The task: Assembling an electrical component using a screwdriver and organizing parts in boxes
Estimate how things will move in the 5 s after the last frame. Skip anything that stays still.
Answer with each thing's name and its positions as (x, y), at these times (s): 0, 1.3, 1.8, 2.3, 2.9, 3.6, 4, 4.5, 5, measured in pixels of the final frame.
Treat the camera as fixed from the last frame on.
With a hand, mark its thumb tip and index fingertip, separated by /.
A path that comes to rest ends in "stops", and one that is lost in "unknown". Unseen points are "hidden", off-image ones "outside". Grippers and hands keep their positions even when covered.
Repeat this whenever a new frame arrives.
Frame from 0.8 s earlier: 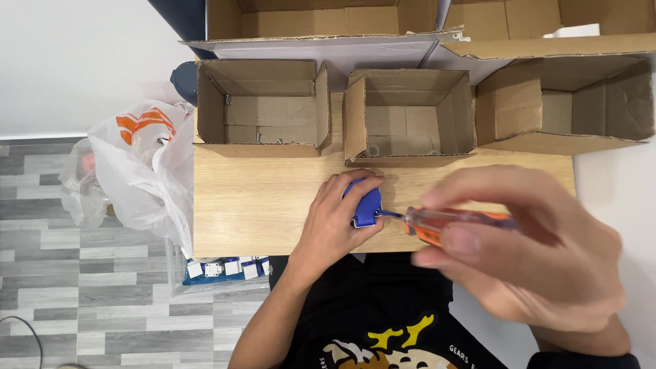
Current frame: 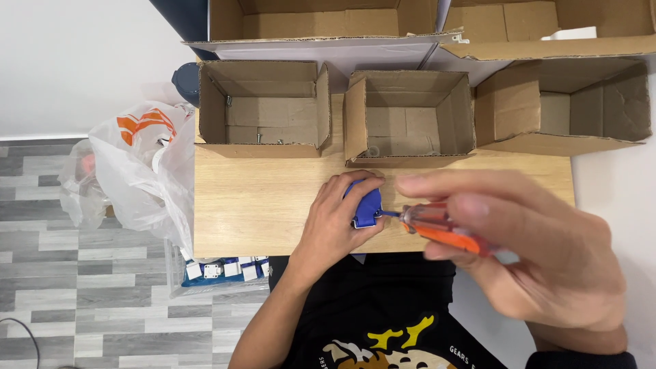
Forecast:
orange and clear handled screwdriver: (443, 225) (446, 223) (443, 217) (446, 209) (444, 216) (445, 221) (445, 218) (444, 223) (447, 223)
right hand: (435, 236)/(462, 200) (432, 226)/(448, 198) (430, 230)/(453, 186) (411, 234)/(462, 196) (428, 228)/(467, 192) (455, 222)/(456, 208) (430, 243)/(451, 187) (404, 245)/(460, 197) (432, 243)/(467, 192)

